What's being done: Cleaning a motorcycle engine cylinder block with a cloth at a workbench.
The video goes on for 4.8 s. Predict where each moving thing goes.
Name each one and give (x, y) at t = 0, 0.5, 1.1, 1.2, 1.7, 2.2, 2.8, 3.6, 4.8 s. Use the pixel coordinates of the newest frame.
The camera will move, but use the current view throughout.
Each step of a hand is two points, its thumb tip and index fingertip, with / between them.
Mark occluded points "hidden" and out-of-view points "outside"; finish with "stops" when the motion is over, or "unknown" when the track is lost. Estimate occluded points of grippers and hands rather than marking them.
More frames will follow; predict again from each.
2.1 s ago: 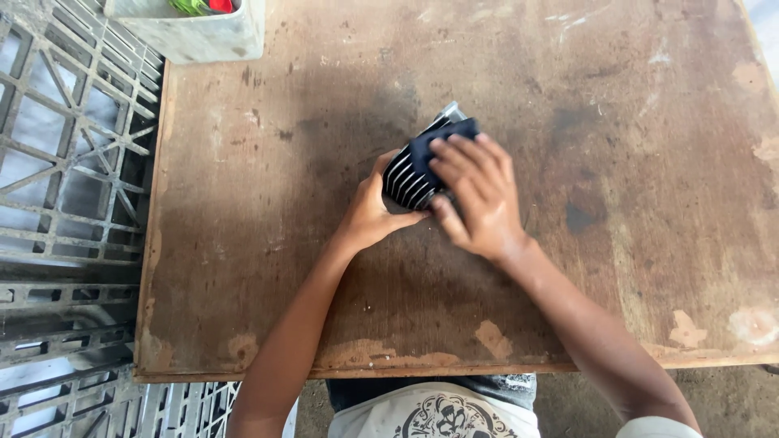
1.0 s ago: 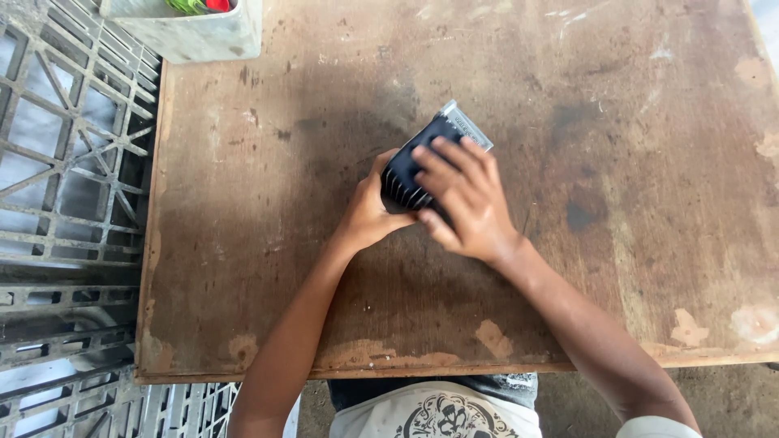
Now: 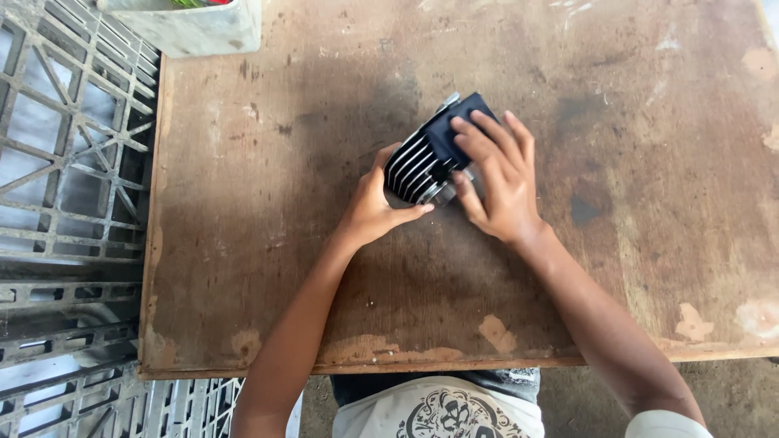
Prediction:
dark blue cloth: (460, 129) (448, 133) (447, 137) (437, 143) (413, 166) (437, 146) (437, 151) (454, 145) (464, 127)
right hand: (457, 176)/(454, 137) (437, 193)/(440, 150) (441, 184)/(438, 147) (429, 201)/(427, 163) (410, 223)/(398, 192) (442, 200)/(427, 174) (436, 204)/(428, 175) (439, 193)/(434, 160) (463, 174)/(461, 143)

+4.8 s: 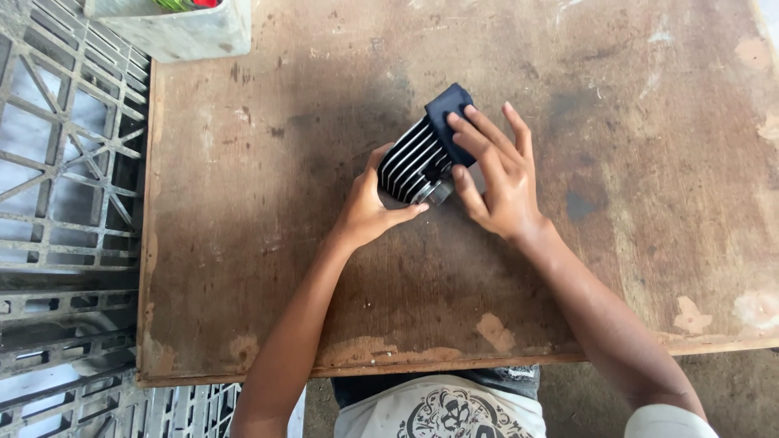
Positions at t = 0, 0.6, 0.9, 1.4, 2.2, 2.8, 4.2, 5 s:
dark blue cloth: (455, 123) (446, 122) (413, 158) (444, 125) (458, 121) (445, 133) (419, 154) (439, 133)
right hand: (456, 170)/(453, 139) (444, 180)/(435, 144) (411, 221)/(401, 186) (450, 176)/(437, 141) (457, 174)/(450, 140) (452, 174)/(443, 154) (418, 215)/(415, 193) (458, 166)/(445, 164)

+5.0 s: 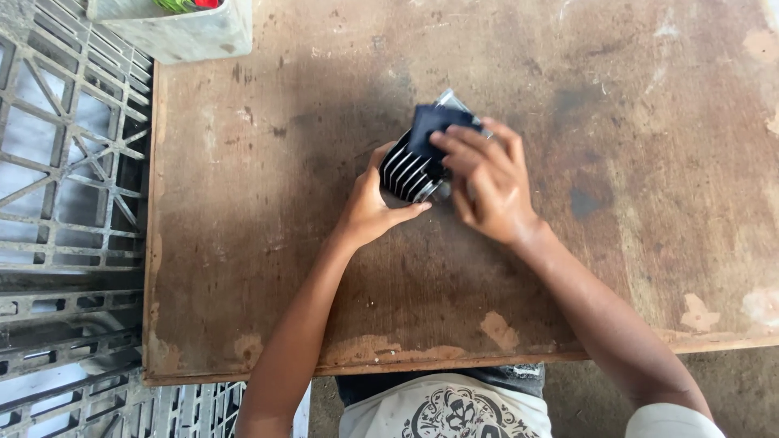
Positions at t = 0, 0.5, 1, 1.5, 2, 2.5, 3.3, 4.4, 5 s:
dark blue cloth: (441, 131) (453, 127) (429, 147) (435, 140) (453, 131) (428, 154) (453, 130) (455, 129) (432, 153)
right hand: (460, 165)/(447, 163) (472, 153)/(450, 142) (448, 180)/(415, 168) (457, 169)/(426, 151) (472, 161)/(440, 143) (439, 195)/(424, 173) (452, 175)/(441, 135) (449, 175)/(445, 132) (430, 197)/(422, 160)

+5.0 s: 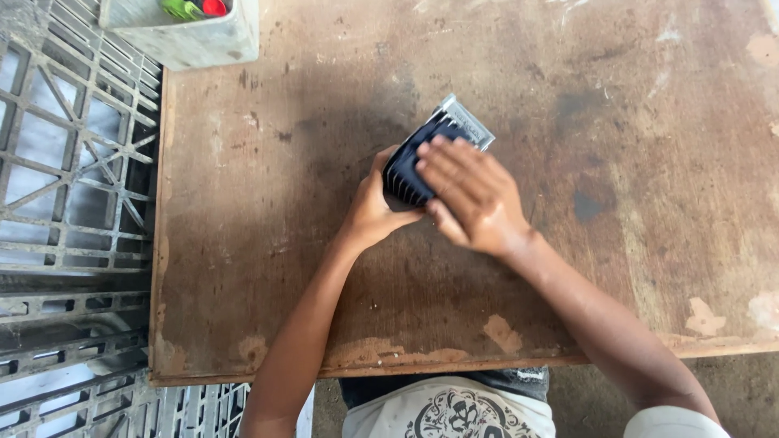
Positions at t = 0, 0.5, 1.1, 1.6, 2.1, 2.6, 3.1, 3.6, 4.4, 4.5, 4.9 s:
finned metal engine cylinder block: (435, 153) (433, 154) (430, 154) (432, 159) (427, 161) (423, 169) (420, 163) stops
dark blue cloth: (431, 158) (460, 132) (447, 141) (451, 141) (448, 137) (452, 130) (450, 118) (452, 113) (450, 121) (452, 128) (460, 135)
left hand: (430, 213)/(407, 148) (434, 214)/(404, 145) (433, 207)/(397, 140) (435, 203)/(400, 139) (434, 195)/(400, 136) (407, 175)/(391, 135) (395, 152)/(384, 120) (395, 143)/(394, 112) (402, 143)/(412, 122) (401, 142)/(411, 123) (397, 140)/(401, 122)
right hand: (429, 201)/(421, 165) (456, 176)/(452, 133) (452, 181)/(439, 147) (454, 180)/(440, 146) (455, 175)/(437, 140) (473, 163)/(452, 132) (464, 158)/(447, 123) (463, 146)/(447, 115) (467, 145)/(448, 125) (469, 144)/(450, 132) (459, 159)/(452, 140)

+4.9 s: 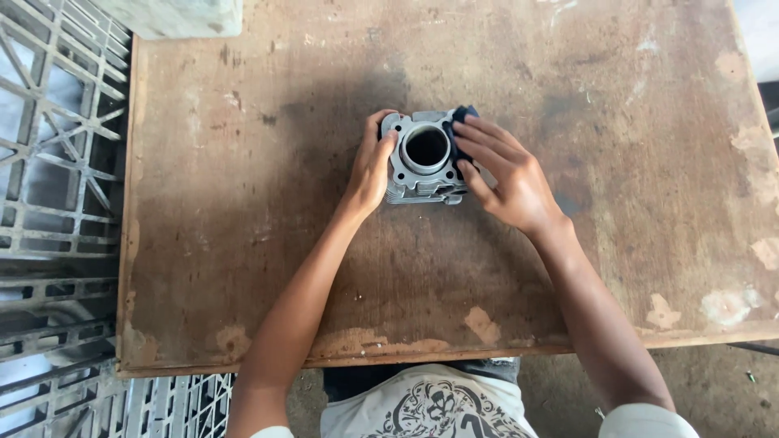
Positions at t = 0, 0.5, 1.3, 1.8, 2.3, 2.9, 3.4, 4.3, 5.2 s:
dark blue cloth: (464, 133) (463, 156) (466, 170) (469, 164) (470, 171) (452, 182) (476, 165) (473, 162) (452, 181)
left hand: (396, 134)/(399, 115) (392, 134)/(396, 115) (397, 140)/(407, 114) (398, 140)/(409, 115) (397, 141)/(409, 115) (396, 139)/(407, 114) (395, 141)/(407, 115) (397, 136)/(392, 131) (407, 141)/(399, 132)
right hand: (462, 157)/(455, 138) (466, 183)/(463, 177) (457, 198)/(452, 193) (465, 187)/(466, 172) (461, 201)/(456, 194) (439, 206)/(438, 202) (459, 186)/(457, 178) (460, 176)/(460, 172) (432, 205)/(427, 198)

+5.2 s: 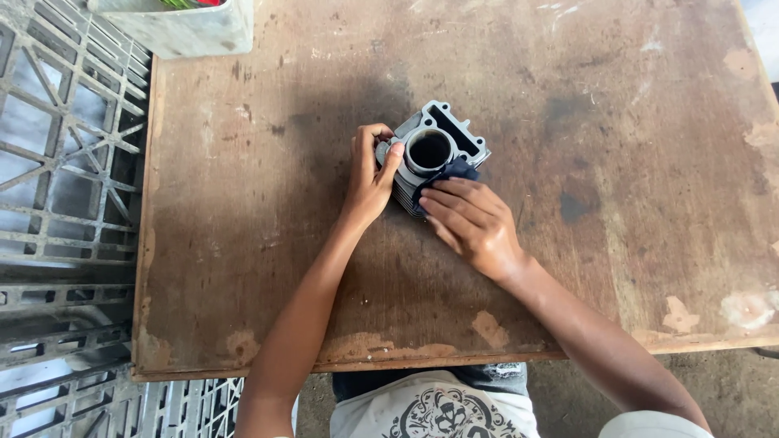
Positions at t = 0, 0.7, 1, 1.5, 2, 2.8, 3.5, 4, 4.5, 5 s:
dark blue cloth: (446, 184) (465, 172) (457, 173) (470, 164) (455, 177) (462, 172) (475, 159) (449, 189) (467, 166) (441, 194)
left hand: (402, 146)/(394, 137) (393, 146)/(410, 129) (399, 153)/(410, 129) (422, 208)/(404, 129) stops
right hand: (426, 208)/(421, 201) (442, 194)/(443, 189) (453, 185)/(451, 179) (465, 181)/(454, 163) (453, 203)/(438, 194) (461, 191)/(450, 181) (475, 177)/(466, 172) (449, 209)/(437, 206) (468, 182)/(455, 177) (442, 213)/(429, 211)

